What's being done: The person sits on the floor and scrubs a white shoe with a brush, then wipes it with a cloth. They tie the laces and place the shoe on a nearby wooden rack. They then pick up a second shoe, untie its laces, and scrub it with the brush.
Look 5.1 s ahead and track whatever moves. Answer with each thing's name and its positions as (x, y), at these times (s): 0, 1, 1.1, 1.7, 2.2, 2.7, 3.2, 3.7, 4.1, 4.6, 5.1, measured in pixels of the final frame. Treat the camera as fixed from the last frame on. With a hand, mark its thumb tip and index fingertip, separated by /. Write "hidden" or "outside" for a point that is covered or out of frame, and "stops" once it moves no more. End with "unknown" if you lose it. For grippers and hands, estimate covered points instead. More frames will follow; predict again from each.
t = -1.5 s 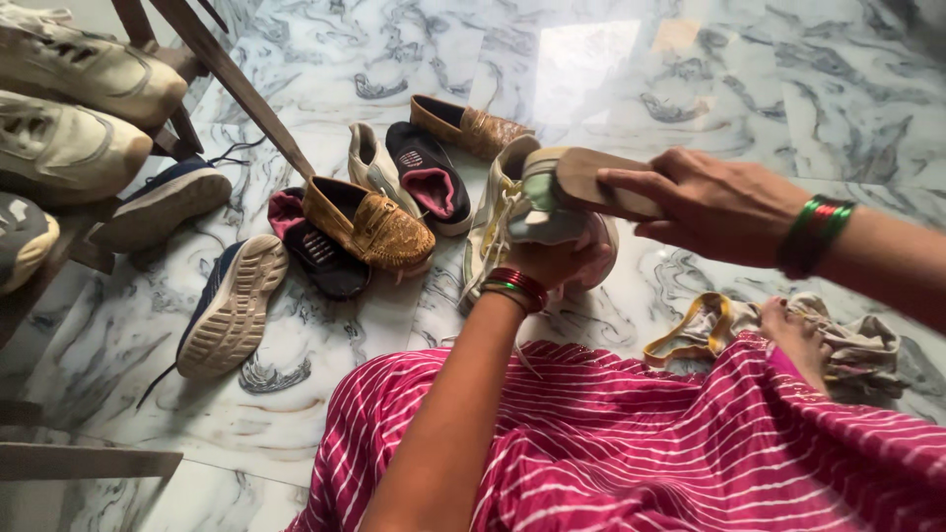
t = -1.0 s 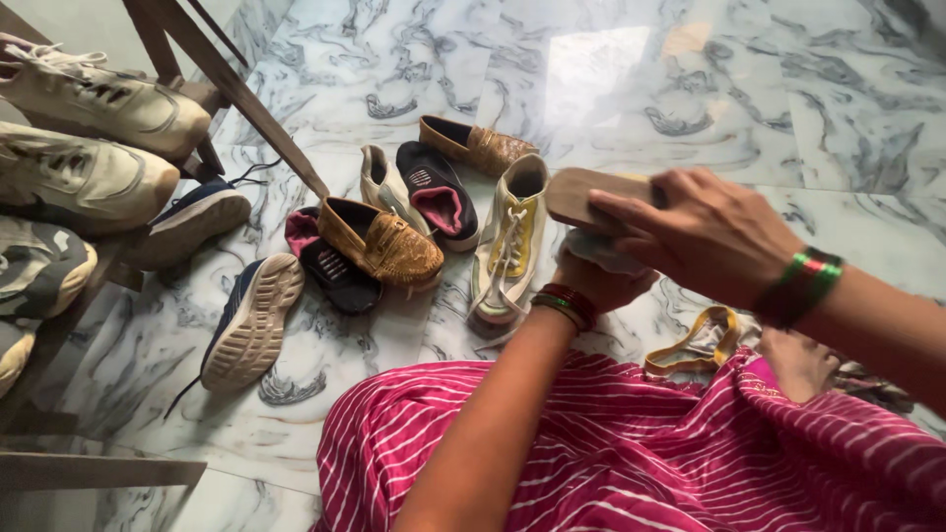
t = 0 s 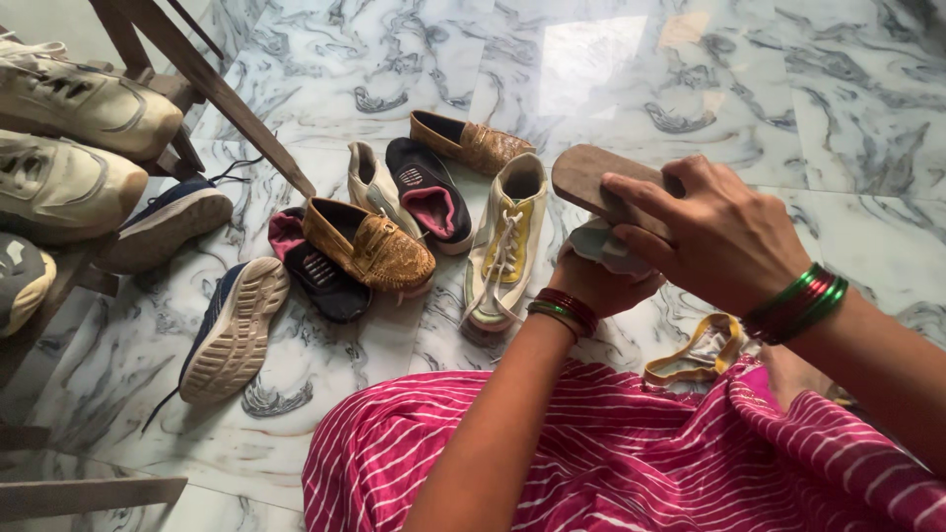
white sneaker with yellow and mint accents: (609, 244) (608, 222) (606, 218) (586, 218) (569, 220) (566, 217) (562, 218) (548, 220) (543, 227) (516, 244) (515, 267)
wooden shoe brush: (610, 188) (665, 207) (671, 223) (638, 243) (635, 274) (626, 274) (616, 241) (621, 265) (617, 267) (597, 261) (600, 277)
left hand: (661, 277)/(655, 240) (652, 278)/(645, 245) (647, 283)/(637, 237) (621, 279)/(607, 266) (598, 283)/(594, 272) (601, 280)/(588, 267) (612, 288)/(602, 264) (598, 284)/(585, 270) (590, 287)/(578, 278) (553, 214)/(577, 271) (542, 234)/(578, 236)
right hand: (624, 241)/(616, 180) (663, 266)/(689, 202) (665, 280)/(698, 222) (634, 291)/(657, 240) (638, 319)/(652, 266) (635, 316)/(646, 270) (624, 293)/(638, 241) (625, 304)/(635, 256) (626, 314)/(633, 258) (604, 318)/(621, 252) (608, 319)/(612, 257)

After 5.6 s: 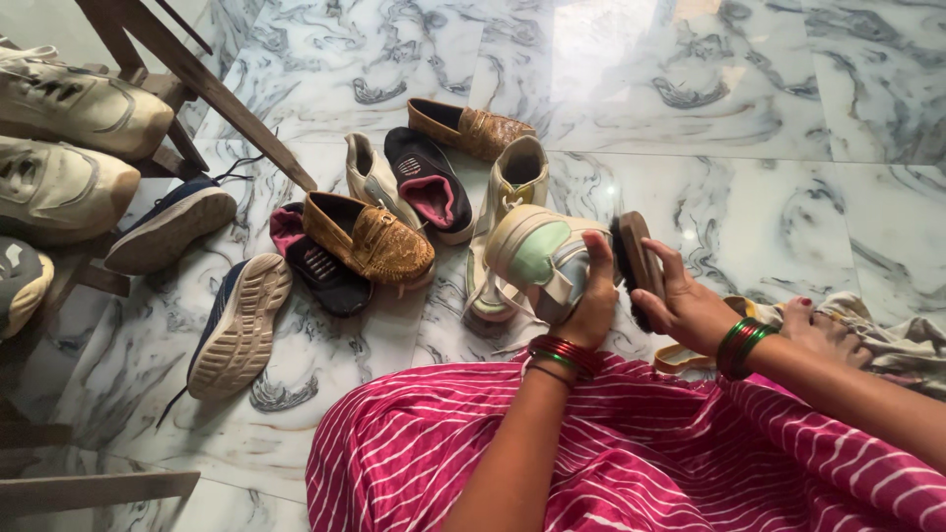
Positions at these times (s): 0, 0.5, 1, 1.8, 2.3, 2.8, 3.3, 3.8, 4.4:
white sneaker with yellow and mint accents: (544, 259) (551, 266) (542, 267) (521, 267) (518, 276) (559, 274) (559, 274) (561, 273) (565, 265)
wooden shoe brush: (639, 266) (624, 246) (614, 250) (592, 257) (599, 266) (644, 236) (585, 272) (602, 254) (567, 292)
left hand: (596, 235)/(613, 246) (619, 255)/(633, 265) (611, 265)/(614, 256) (563, 254)/(589, 239) (534, 253)/(582, 242) (487, 282)/(528, 252) (470, 280)/(523, 250) (470, 283)/(521, 245) (488, 287)/(543, 254)
right hand: (634, 293)/(646, 234) (651, 279)/(642, 230) (645, 288)/(634, 231) (619, 309)/(610, 246) (617, 299)/(613, 247) (650, 278)/(651, 225) (613, 320)/(591, 266) (621, 300)/(604, 250) (610, 338)/(577, 285)

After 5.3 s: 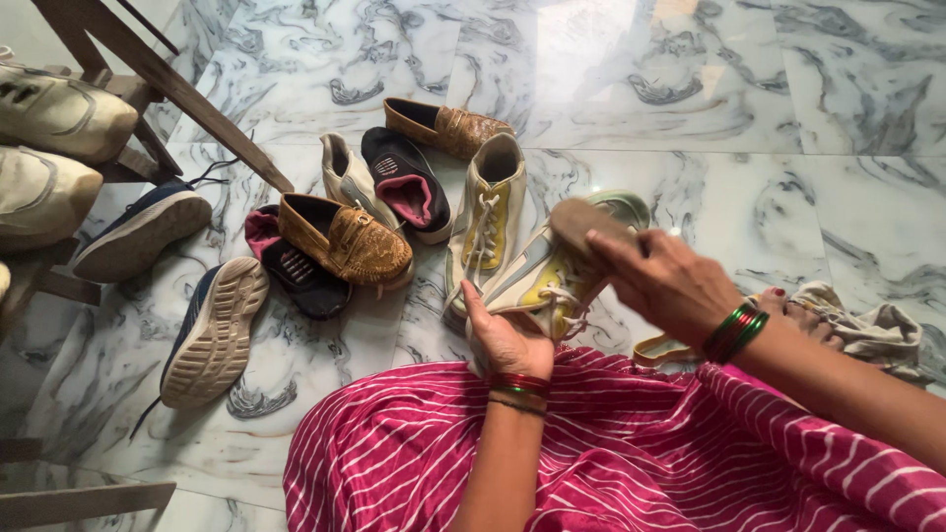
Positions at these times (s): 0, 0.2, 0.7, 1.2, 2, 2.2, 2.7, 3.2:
white sneaker with yellow and mint accents: (550, 269) (556, 269) (555, 264) (554, 259) (551, 250) (567, 256) (530, 234) (539, 233)
wooden shoe brush: (596, 236) (624, 208) (591, 227) (574, 260) (568, 274) (637, 187) (560, 298) (565, 302)
left hand: (461, 283)/(501, 254) (470, 281)/(509, 257) (467, 279)/(514, 259) (457, 283)/(517, 258) (460, 287)/(527, 264) (475, 291)/(538, 276) (461, 293)/(520, 266) (469, 292)/(532, 265)
right hand: (612, 278)/(591, 231) (634, 262)/(622, 206) (616, 273)/(590, 228) (605, 311)/(582, 259) (604, 319)/(579, 275) (644, 246)/(657, 185) (600, 342)/(574, 300) (598, 351)/(570, 298)

